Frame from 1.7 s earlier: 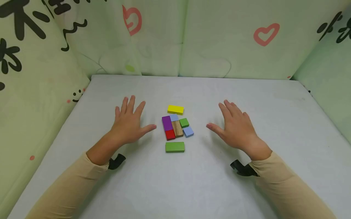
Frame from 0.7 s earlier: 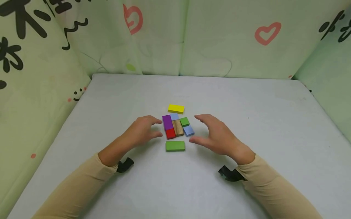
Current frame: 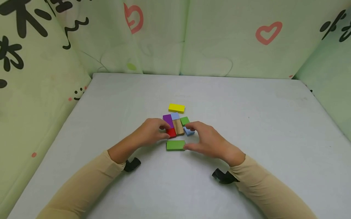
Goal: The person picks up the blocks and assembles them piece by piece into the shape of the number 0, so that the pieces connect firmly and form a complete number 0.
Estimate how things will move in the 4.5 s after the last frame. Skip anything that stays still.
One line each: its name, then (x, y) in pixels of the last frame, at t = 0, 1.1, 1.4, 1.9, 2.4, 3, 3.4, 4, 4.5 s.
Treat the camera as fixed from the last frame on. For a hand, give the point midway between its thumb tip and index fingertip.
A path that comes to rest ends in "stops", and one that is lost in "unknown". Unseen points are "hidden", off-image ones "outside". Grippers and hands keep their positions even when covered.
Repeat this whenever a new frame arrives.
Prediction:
red square block: (172, 133) (171, 132) (171, 132) (169, 132) (166, 133) (160, 134) (157, 134) (154, 134) (152, 133)
long green block: (175, 145) (175, 145) (175, 145) (176, 145) (176, 147) (172, 149) (167, 149) (162, 146) (160, 143)
left hand: (175, 134) (175, 132) (175, 132) (174, 131) (172, 132) (165, 133) (162, 133) (159, 133) (157, 134)
right hand: (190, 136) (186, 140) (183, 141) (183, 142) (183, 144) (179, 147) (174, 147) (168, 144) (167, 141)

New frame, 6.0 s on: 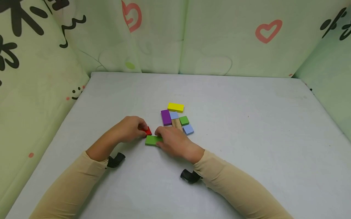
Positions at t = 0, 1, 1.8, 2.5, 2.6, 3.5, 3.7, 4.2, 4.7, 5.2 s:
light blue square block: (188, 129) (188, 129) (188, 129) (189, 131) (189, 132) (184, 130) (183, 129) (182, 131) (180, 134) (178, 135)
right hand: (161, 138) (161, 138) (184, 125) (193, 130) (193, 131) (187, 129) (186, 127) (185, 128) (188, 132) (183, 133)

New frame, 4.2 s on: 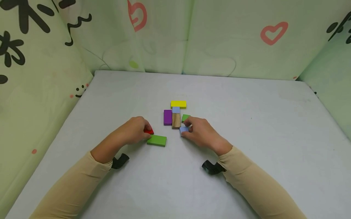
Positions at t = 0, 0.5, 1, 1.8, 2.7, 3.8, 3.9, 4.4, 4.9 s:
light blue square block: (184, 131) (182, 134) (181, 135) (176, 135) (173, 134) (170, 134) stops
right hand: (188, 128) (190, 133) (186, 133) (181, 134) (177, 134) stops

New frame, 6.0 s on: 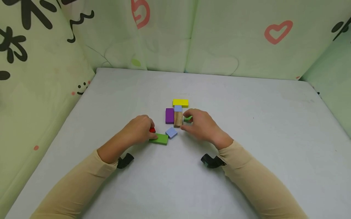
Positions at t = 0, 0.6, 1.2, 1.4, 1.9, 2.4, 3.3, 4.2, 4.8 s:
natural wood block: (178, 119) (178, 119) (178, 120) (178, 120) (178, 121) (181, 126) (180, 127) (177, 122) (176, 120)
purple rectangular block: (170, 116) (170, 116) (170, 116) (170, 116) (170, 116) (170, 116) (170, 116) (166, 109) (166, 108)
small green square block: (188, 119) (187, 112) (185, 109) stops

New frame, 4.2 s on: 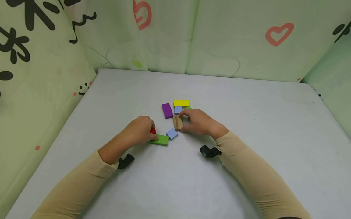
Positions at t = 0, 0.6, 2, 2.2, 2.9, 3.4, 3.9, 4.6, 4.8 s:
right hand: (185, 122) (184, 121) (184, 121) (183, 121) (183, 121) (183, 121) (187, 116) (195, 110) (195, 110)

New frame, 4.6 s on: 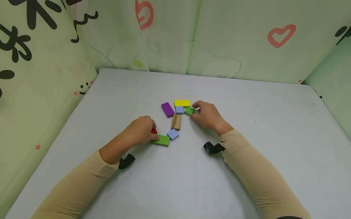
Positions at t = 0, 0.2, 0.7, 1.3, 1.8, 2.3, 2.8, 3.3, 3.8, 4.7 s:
purple rectangular block: (168, 109) (168, 109) (168, 109) (168, 109) (168, 109) (165, 111) (158, 111) stops
light blue square block: (180, 110) (180, 110) (180, 110) (180, 110) (180, 110) (173, 110) (167, 111) stops
yellow rectangular block: (183, 103) (183, 103) (183, 103) (183, 103) (176, 102) (171, 101) (166, 99) stops
small green square block: (189, 111) (189, 111) (191, 111) (193, 107) (187, 107) (181, 108) (174, 108) (173, 108) (175, 107) (176, 106)
right hand: (196, 111) (196, 110) (199, 109) (200, 106) (194, 107) (188, 107) (181, 107) (180, 107) stops

